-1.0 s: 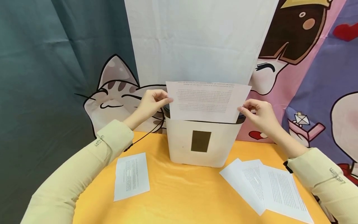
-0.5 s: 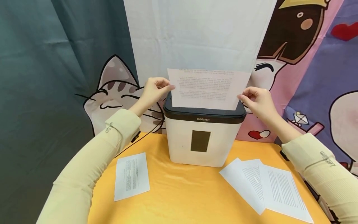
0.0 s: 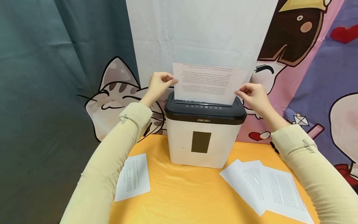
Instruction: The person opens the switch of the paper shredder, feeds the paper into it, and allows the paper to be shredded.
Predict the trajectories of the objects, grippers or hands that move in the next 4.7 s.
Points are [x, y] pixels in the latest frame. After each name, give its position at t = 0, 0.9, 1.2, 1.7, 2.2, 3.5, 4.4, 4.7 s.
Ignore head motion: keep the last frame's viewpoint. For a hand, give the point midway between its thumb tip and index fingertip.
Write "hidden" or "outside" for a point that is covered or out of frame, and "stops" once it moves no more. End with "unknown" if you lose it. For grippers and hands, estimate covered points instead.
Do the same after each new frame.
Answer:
printed white paper sheet: [206, 84] [205, 88] [206, 90] [206, 93] [205, 94] [205, 96] [205, 98] [205, 100]
left hand: [177, 80] [178, 85] [179, 87] [179, 93] [178, 96] [178, 98] [180, 96] [182, 96]
right hand: [238, 93] [233, 94] [234, 96] [233, 101] [231, 103] stops

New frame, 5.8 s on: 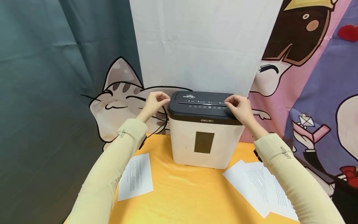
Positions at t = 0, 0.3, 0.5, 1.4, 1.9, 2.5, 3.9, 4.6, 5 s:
white sheet with short printed text: [135, 177] [135, 177] [135, 177] [135, 177] [135, 177] [135, 177] [136, 173] [143, 176] [149, 180]
left hand: [169, 99] [158, 106] [153, 118] [143, 156] [130, 163] [119, 171] [120, 175] [131, 174] [141, 171]
right hand: [225, 102] [214, 109] [203, 122] [182, 153] [167, 177] [160, 184] [164, 175] [172, 169] [171, 165]

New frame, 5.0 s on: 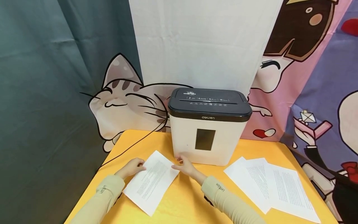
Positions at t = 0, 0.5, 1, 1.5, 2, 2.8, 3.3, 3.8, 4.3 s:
white sheet with short printed text: [152, 181] [161, 183] [167, 177] [178, 163] [187, 155] [192, 151] [194, 150] [197, 146] [204, 128]
left hand: [142, 169] [155, 170] [158, 167] [156, 160] [162, 156] [169, 151] [167, 149] [168, 144] [172, 126]
right hand: [172, 163] [172, 171] [179, 168] [191, 157] [201, 152] [213, 152] [219, 153] [227, 147] [236, 131]

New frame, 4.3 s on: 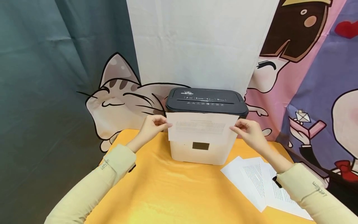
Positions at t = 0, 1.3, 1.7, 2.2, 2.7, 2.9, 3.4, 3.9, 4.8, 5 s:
white sheet with short printed text: [201, 128] [207, 78] [207, 82] [207, 86] [206, 88] [206, 90] [206, 92] [205, 96] hidden hidden
left hand: [169, 126] [176, 74] [178, 79] [179, 82] [179, 87] [179, 90] [179, 93] [180, 92] [180, 97] [180, 97]
right hand: [233, 130] [241, 80] [238, 83] [237, 86] [235, 91] [234, 94] [233, 99] [232, 100] [230, 100] [236, 98]

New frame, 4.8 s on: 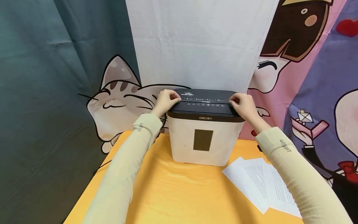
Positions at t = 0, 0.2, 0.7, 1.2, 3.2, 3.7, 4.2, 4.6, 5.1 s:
printed white paper sheet: [279, 189] [279, 189] [279, 189] [279, 189] [279, 189] [281, 186] [282, 184] [271, 180] [253, 182]
left hand: [179, 98] [180, 98] [184, 106] [203, 134] [251, 198] [247, 196] [239, 191] [230, 180] [225, 171]
right hand: [231, 101] [236, 99] [245, 104] [260, 120] unknown

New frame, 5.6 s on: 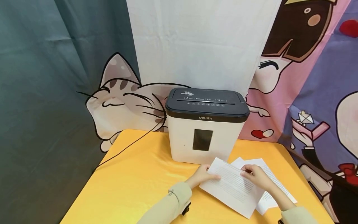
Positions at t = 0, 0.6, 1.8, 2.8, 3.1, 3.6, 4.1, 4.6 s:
printed white paper sheet: [234, 186] [220, 180] [211, 165] [207, 145] [205, 136] [208, 118] [211, 95] [210, 83]
left hand: [220, 177] [207, 172] [192, 161] [181, 141] [177, 132] [176, 116] [179, 91] [180, 80]
right hand: [242, 175] [229, 173] [231, 163] [234, 147] [238, 140] [242, 119] [246, 94] [242, 83]

